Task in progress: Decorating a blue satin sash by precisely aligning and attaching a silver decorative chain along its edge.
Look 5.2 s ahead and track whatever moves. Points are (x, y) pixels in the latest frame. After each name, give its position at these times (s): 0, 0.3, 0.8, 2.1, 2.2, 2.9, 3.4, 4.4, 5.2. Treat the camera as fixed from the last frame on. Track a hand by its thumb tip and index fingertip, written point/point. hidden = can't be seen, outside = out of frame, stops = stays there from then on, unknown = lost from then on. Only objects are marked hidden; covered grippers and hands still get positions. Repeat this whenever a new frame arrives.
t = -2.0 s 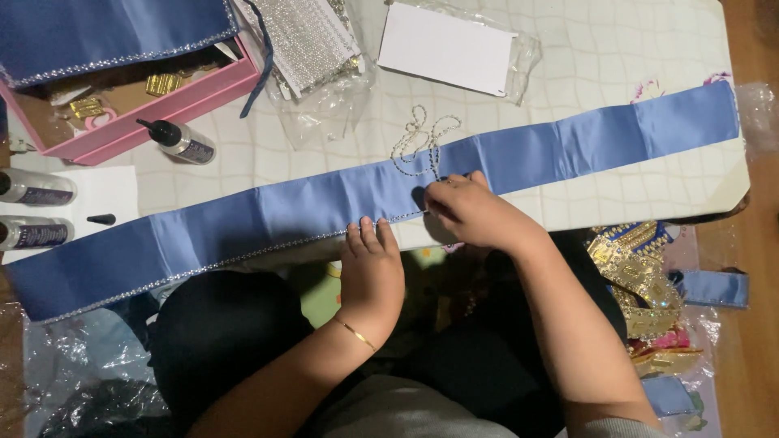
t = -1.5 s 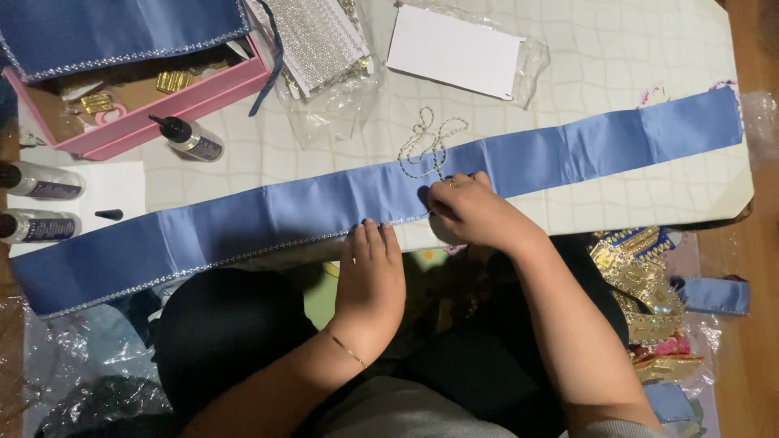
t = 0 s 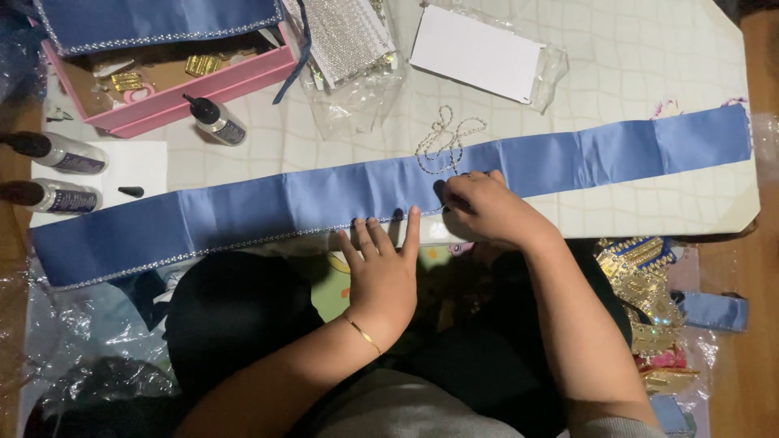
silver decorative chain: (446, 147) (441, 145) (439, 145) (438, 144) (435, 143) (400, 144) (406, 142) (438, 136) (417, 147)
glue bottle with black nozzle: (219, 122) (219, 122) (219, 122) (219, 122) (219, 122) (219, 122) (219, 122) (469, 171) (480, 190)
left hand: (395, 264)/(414, 207) (398, 263)/(418, 207) (393, 280)/(409, 220) (388, 248)/(394, 219) (388, 248)/(393, 218) (385, 254)/(386, 224) (249, 139)/(124, 103) (451, 214)/(408, 115) (392, 215)/(377, 219)
right hand: (457, 213)/(452, 202) (457, 211)/(452, 200) (428, 205)/(427, 188) (431, 194)/(443, 188) (429, 186)/(440, 181) (414, 158)/(418, 153) (408, 171)/(409, 166) (508, 167)/(466, 158) (497, 184)/(470, 184)

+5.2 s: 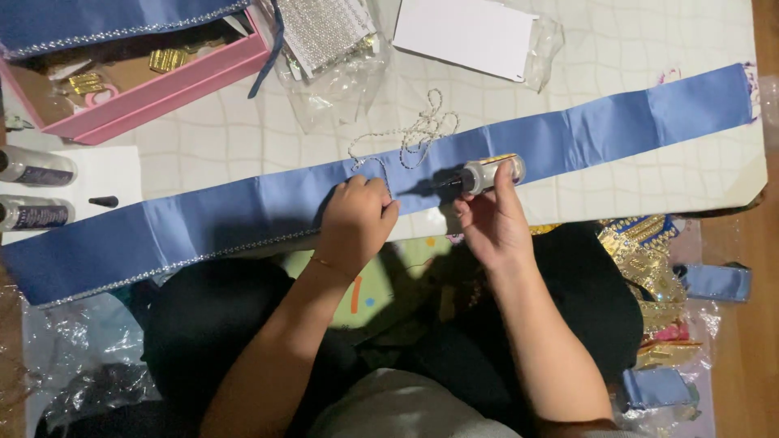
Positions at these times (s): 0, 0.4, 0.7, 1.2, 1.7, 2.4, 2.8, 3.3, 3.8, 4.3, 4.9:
glue bottle with black nozzle: (489, 175) (462, 181) (441, 184) (429, 186) stops
left hand: (396, 206)/(380, 211) (388, 206)/(375, 205) (389, 206)/(376, 201) (387, 205)/(377, 199) (387, 206)/(379, 200) (389, 203)/(379, 197) (436, 229)/(431, 162) (435, 215)/(436, 161) (436, 215)/(437, 162) (443, 213)/(442, 160) (436, 213)/(436, 160)
right hand: (509, 169)/(478, 169) (464, 173)/(458, 171) (431, 191)/(445, 163) (414, 198)/(428, 170) (411, 200)/(425, 171) (407, 200)/(422, 173) (409, 204)/(429, 173) (408, 203)/(425, 173) (409, 201)/(426, 171) (415, 199)/(433, 171) (408, 199)/(426, 170)

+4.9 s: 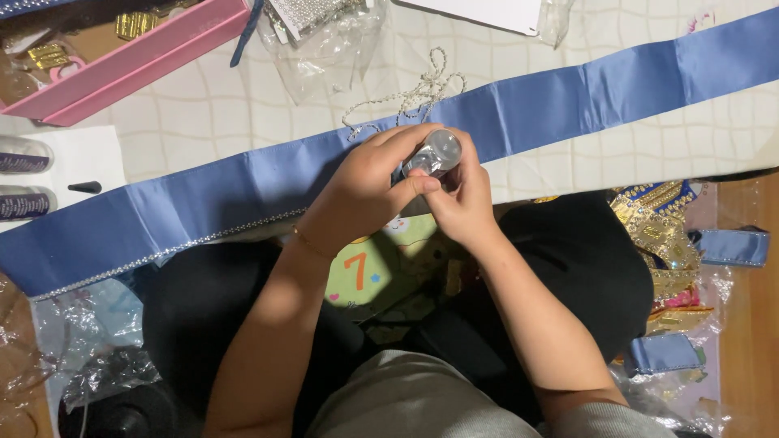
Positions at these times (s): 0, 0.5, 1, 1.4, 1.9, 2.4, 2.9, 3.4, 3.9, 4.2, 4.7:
glue bottle with black nozzle: (433, 155) (433, 154) (440, 152) (448, 150) (459, 147) (459, 148) (446, 147) (457, 144) (469, 140) (475, 140) (486, 140)
left hand: (442, 189)/(442, 126) (440, 187)/(441, 126) (447, 183)/(449, 125) (456, 182)/(459, 124) (465, 178)/(470, 123) (466, 177)/(471, 121) (453, 177)/(456, 119) (462, 171)/(467, 117) (472, 168)/(478, 116) (479, 167)/(484, 112) (487, 170)/(492, 112)
right hand: (410, 171)/(430, 137) (409, 170)/(429, 138) (417, 170)/(437, 136) (423, 166)/(445, 136) (432, 162)/(454, 131) (432, 159)/(455, 130) (421, 162)/(441, 133) (430, 158)/(453, 129) (444, 153)/(467, 124) (449, 152)/(473, 122) (462, 152)/(489, 122)

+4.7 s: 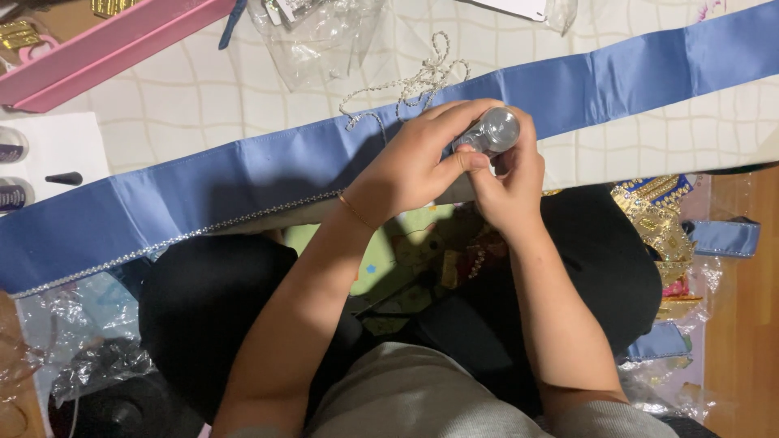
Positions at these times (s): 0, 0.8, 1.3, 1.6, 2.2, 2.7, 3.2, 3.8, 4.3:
glue bottle with black nozzle: (489, 133) (495, 130) (503, 131) (490, 130) (469, 134) (475, 133) (540, 105) (451, 120) (451, 122)
left hand: (490, 165)/(497, 103) (495, 161)/(505, 101) (501, 161)/(512, 103) (491, 165)/(500, 104) (475, 162)/(482, 105) (480, 161)/(488, 104) (428, 106)/(435, 39) (441, 177)/(444, 96) (460, 160)/(450, 98)
right hand: (463, 144)/(492, 113) (467, 141)/(500, 112) (472, 141)/(504, 112) (459, 142)/(490, 111) (440, 145)/(465, 116) (443, 146)/(471, 117) (574, 97)/(529, 85) (499, 101)/(449, 107) (500, 103)/(449, 114)

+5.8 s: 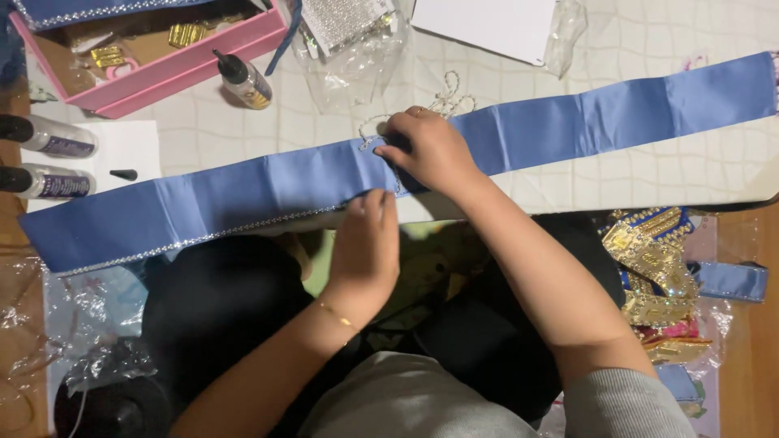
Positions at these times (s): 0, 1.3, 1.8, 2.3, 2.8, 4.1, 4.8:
left hand: (381, 234)/(390, 195) (397, 231)/(396, 202) (405, 254)/(400, 199) stops
right hand: (383, 153)/(389, 136) (523, 145)/(527, 139) (512, 163)/(514, 160) (496, 168)/(494, 163) (476, 223)/(477, 176) (465, 194)/(469, 191) (456, 193)/(470, 192)

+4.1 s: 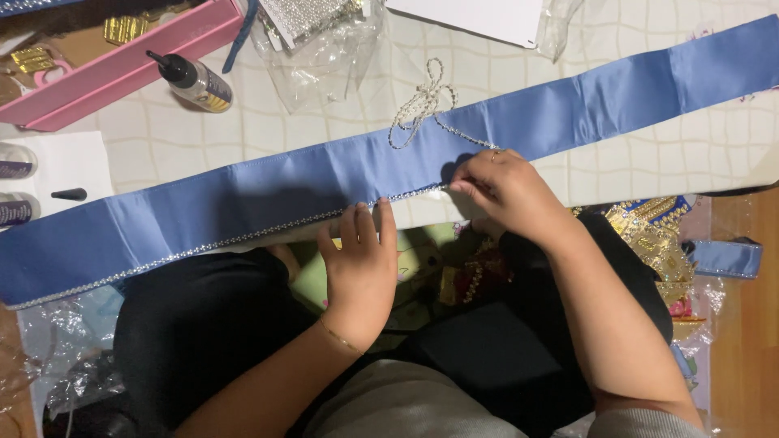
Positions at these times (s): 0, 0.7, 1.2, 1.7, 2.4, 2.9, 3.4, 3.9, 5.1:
left hand: (392, 258)/(382, 201) (394, 254)/(381, 200) (394, 254)/(381, 201) (396, 252)/(380, 198) (397, 252)/(381, 197) (396, 254)/(382, 196) (396, 255)/(386, 197) (392, 230)/(398, 189) (388, 206)/(419, 173)
right hand: (454, 187)/(458, 182) (444, 185)/(460, 183) (443, 184)/(459, 182) (442, 183)/(459, 183) (441, 183)/(460, 181) (440, 182)/(459, 179) (439, 185)/(457, 180) (438, 182)/(457, 179) (436, 179)/(454, 174)

